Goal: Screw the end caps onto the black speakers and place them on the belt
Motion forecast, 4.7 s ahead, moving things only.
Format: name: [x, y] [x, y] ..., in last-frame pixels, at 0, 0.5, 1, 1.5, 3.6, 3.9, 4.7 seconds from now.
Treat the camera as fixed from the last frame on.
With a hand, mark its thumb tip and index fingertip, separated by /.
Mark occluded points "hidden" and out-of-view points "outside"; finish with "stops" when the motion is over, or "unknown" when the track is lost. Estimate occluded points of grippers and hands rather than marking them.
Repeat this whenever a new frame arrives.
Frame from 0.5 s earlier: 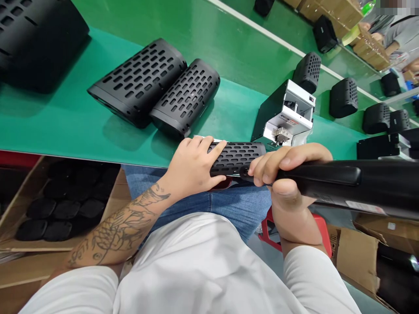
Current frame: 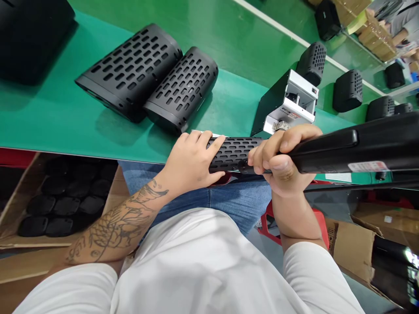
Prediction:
black electric screwdriver: [340, 151] [328, 160] [367, 130] [361, 111] [418, 115] [350, 108] [382, 135]
black perforated speaker: [224, 154] [222, 154] [227, 152] [229, 153] hidden outside [251, 15]
black perforated speaker: [183, 90] [183, 90] [183, 90] [183, 90] [183, 90] [183, 90] [194, 91]
left hand: [220, 169]/[222, 138] [222, 170]/[223, 138] [218, 168]/[222, 138] [206, 174]/[196, 129] [151, 131]/[116, 46] unknown
right hand: [265, 161]/[277, 155] [245, 185]/[262, 160] [360, 117]/[337, 123] [334, 97]/[331, 107] [409, 91]/[385, 100] [324, 97]/[318, 111] [349, 125]/[339, 127]

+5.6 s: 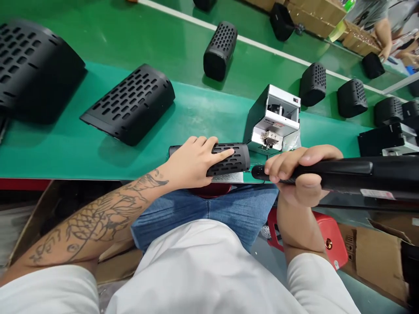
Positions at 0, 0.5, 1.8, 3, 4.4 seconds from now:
black electric screwdriver: [344, 176] [312, 157] [336, 143] [265, 162] hidden
left hand: [208, 173]/[231, 152] [209, 171]/[232, 152] [187, 176]/[179, 127] [196, 182]/[186, 145] [198, 184]/[189, 149]
right hand: [306, 179]/[299, 169] [261, 167]/[275, 165] [331, 130]/[326, 135] [204, 188]/[224, 173] unknown

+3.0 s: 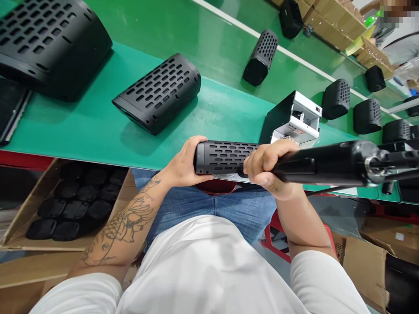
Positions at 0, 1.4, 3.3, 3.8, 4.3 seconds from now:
black perforated speaker: [230, 159] [231, 161] [233, 153] [233, 153] [216, 151]
left hand: [210, 177]/[206, 140] [213, 180]/[211, 144] [214, 169]/[202, 137] [216, 162]/[201, 140] [221, 185]/[192, 155]

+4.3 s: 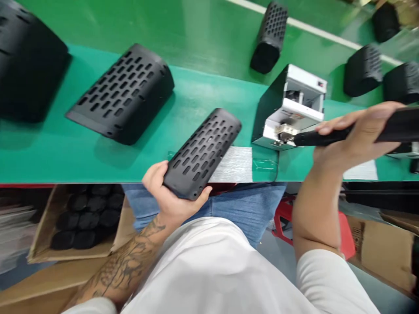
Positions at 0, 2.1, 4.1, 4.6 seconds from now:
black perforated speaker: [203, 154] [223, 164] [223, 159] [224, 160]
left hand: [214, 189]/[173, 164] [209, 173]/[216, 146] [210, 173]/[217, 140] [211, 172]/[218, 141]

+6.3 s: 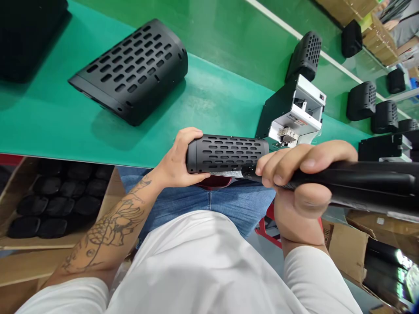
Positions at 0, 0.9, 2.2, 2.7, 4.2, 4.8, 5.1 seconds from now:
black electric screwdriver: [359, 186] [345, 183] hidden [300, 170] [372, 163] [405, 156] [364, 121]
black perforated speaker: [227, 154] [226, 155] [218, 162] [212, 164] [245, 29] [259, 19] [259, 19]
black perforated speaker: [131, 72] [131, 72] [131, 72] [131, 72] [131, 72] [131, 72] [146, 73]
left hand: [207, 174]/[203, 137] [208, 174]/[203, 136] [212, 176]/[210, 138] [213, 173]/[209, 139] [232, 79]/[203, 42] [227, 72]/[218, 33] [165, 96]/[127, 33]

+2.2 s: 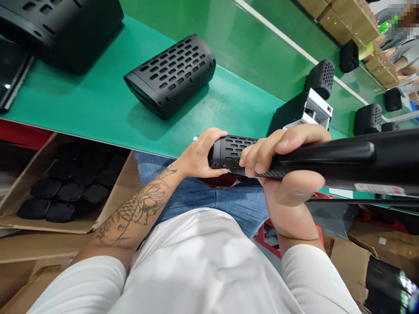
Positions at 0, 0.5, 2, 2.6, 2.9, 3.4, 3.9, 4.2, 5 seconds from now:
black electric screwdriver: hidden [324, 144] [374, 162] [402, 159] [367, 129] [402, 147] [388, 156] [378, 163] [384, 150]
black perforated speaker: [239, 154] [234, 154] [270, 45] [283, 41] stops
black perforated speaker: [171, 75] [171, 75] [171, 75] [171, 75] [181, 75] [243, 145] [240, 149] stops
left hand: [224, 171]/[227, 135] [226, 169]/[228, 136] [249, 87]/[228, 54] [245, 81]/[241, 48] [191, 96]/[165, 42] [223, 158]/[249, 138] [225, 163]/[251, 143] stops

